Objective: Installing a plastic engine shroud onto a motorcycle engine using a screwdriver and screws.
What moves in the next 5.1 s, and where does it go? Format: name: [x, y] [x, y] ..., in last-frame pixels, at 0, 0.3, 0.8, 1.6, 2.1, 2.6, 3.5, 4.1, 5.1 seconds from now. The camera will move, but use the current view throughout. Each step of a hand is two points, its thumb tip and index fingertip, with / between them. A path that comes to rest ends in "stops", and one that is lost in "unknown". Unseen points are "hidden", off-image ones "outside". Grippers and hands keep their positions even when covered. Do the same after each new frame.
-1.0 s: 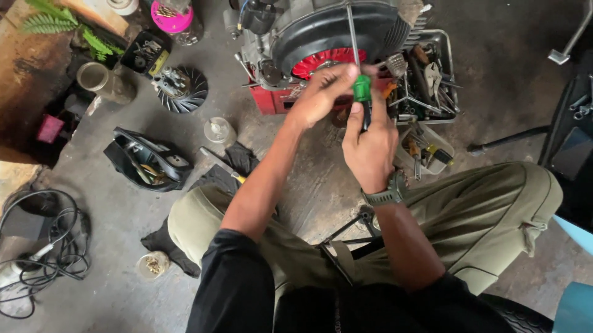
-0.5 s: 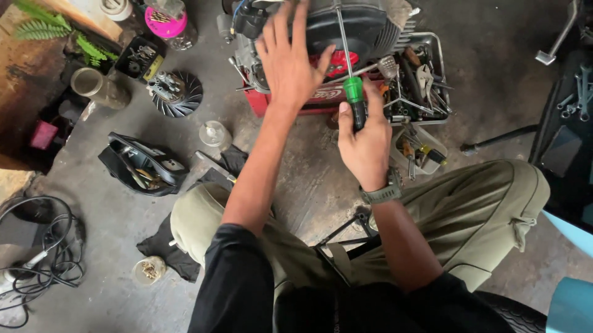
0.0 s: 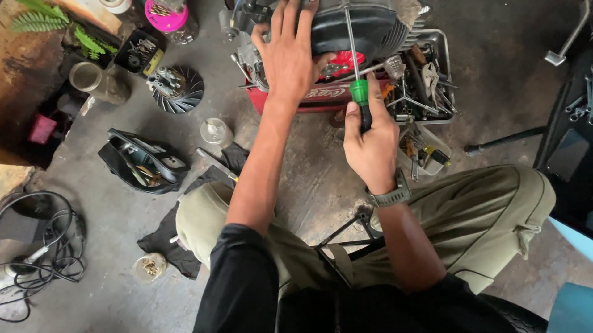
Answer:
green and black handled screwdriver: [358, 79] [357, 77] [358, 80] [380, 124] [298, 128] [286, 116] [282, 114] stops
left hand: [332, 58]/[312, 3] [332, 56]/[311, 8] [334, 60]/[314, 11] [213, 80]/[230, 90] [286, 101]/[290, 101] [281, 94]/[279, 86] [279, 91]/[276, 82] [278, 92]/[282, 95] [279, 91]/[281, 89]
right hand: [356, 106]/[372, 75] [357, 103]/[364, 79] [354, 104]/[364, 79] [378, 145]/[378, 134] [300, 152]/[308, 130] [285, 137]/[294, 116] [283, 130]/[291, 115] [284, 128]/[284, 117] [284, 127]/[291, 112]

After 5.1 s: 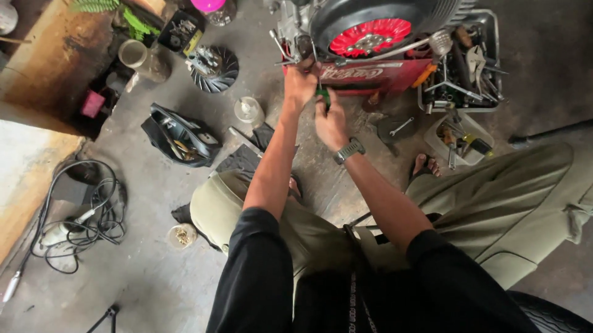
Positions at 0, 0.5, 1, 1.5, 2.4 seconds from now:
green and black handled screwdriver: [320, 85] [320, 86] [346, 108] hidden hidden
left hand: [318, 64]/[320, 64] [317, 64]/[319, 66] [335, 89]/[340, 87] [413, 107]/[407, 106] [409, 104]/[406, 104]
right hand: [321, 102]/[328, 88] [323, 99]/[318, 94] [346, 128]/[353, 111] [465, 120]/[481, 114] [440, 141]/[446, 125]

